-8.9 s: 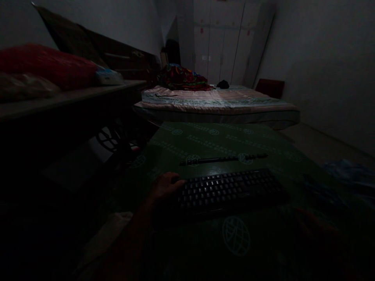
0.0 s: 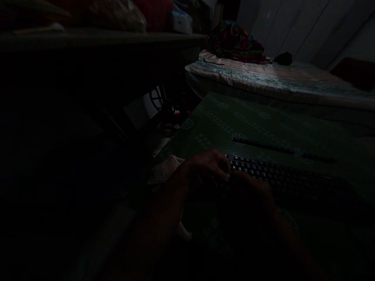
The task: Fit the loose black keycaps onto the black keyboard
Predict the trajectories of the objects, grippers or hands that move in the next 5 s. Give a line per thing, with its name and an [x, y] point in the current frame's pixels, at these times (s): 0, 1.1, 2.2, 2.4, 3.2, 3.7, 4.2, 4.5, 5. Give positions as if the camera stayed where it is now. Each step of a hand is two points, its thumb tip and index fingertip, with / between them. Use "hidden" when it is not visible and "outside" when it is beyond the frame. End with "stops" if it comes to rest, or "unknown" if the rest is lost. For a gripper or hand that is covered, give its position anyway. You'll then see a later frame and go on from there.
left hand: [228, 183]/[230, 176] [222, 184]/[216, 180] [224, 186]/[219, 183] [224, 186]/[219, 183] [224, 185]/[219, 182] [227, 185]/[218, 181] stops
right hand: [237, 183]/[228, 175] [231, 188]/[225, 186] [232, 192]/[226, 190] [232, 196]/[226, 184] [235, 200]/[231, 187] [236, 204]/[230, 197] [238, 202]/[230, 199] [237, 201]/[231, 199] [232, 200]/[229, 197]

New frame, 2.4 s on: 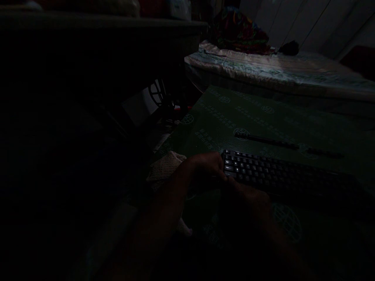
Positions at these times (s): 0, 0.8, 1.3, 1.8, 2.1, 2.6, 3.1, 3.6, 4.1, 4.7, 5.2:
left hand: [225, 182]/[220, 179] [225, 181]/[220, 178] [227, 182]/[218, 177] [229, 183]/[217, 177] [227, 182]/[217, 176] [231, 177]/[219, 175] [232, 168]/[218, 171] [233, 171]/[218, 170] unknown
right hand: [233, 192]/[227, 180] [236, 196]/[232, 183] [237, 200]/[231, 193] [239, 198]/[231, 195] [239, 198]/[232, 195] [233, 196]/[230, 193] [232, 192]/[231, 190] [232, 192]/[231, 189] [232, 192]/[231, 189] [232, 196]/[230, 196] [231, 197]/[228, 195]

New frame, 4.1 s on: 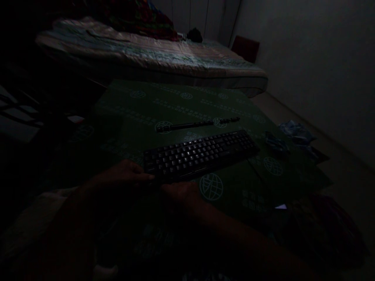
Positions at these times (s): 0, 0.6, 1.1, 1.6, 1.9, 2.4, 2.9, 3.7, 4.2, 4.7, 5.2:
right hand: [165, 199]/[166, 196] [167, 202]/[167, 202] [168, 203]/[166, 202] [168, 202]/[166, 202] [167, 203]/[167, 203] [162, 205]/[161, 194] [162, 208]/[165, 202] [171, 203]/[169, 202] [160, 207]/[159, 194] unknown

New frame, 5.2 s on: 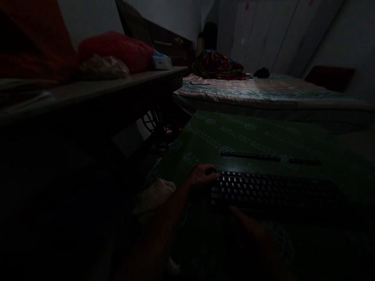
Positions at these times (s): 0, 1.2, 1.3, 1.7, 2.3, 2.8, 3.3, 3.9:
right hand: [236, 224]/[227, 209] [245, 222]/[235, 210] [245, 222]/[235, 210] [246, 224]/[239, 210] [241, 221]/[236, 207] [242, 219]/[236, 206] [241, 218]/[236, 207] [240, 220]/[233, 207]

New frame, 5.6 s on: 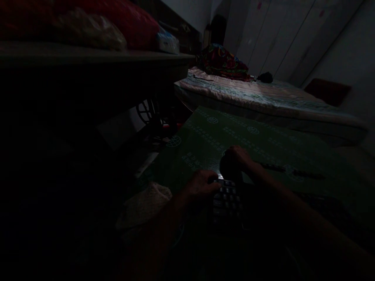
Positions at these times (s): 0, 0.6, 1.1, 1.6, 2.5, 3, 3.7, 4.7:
black keycap: [224, 156] [225, 173] [229, 187] hidden hidden hidden hidden hidden
left hand: [221, 185]/[221, 184] [224, 180]/[223, 177] [228, 189]/[224, 189] [227, 195]/[224, 192] [231, 206]/[227, 203] [231, 193]/[227, 193] stops
right hand: [230, 156]/[228, 158] [226, 174]/[223, 174] [227, 189]/[223, 187] [231, 195]/[224, 190] [237, 205]/[229, 201] [237, 222]/[234, 220] [234, 223]/[230, 220] [236, 236]/[229, 224]

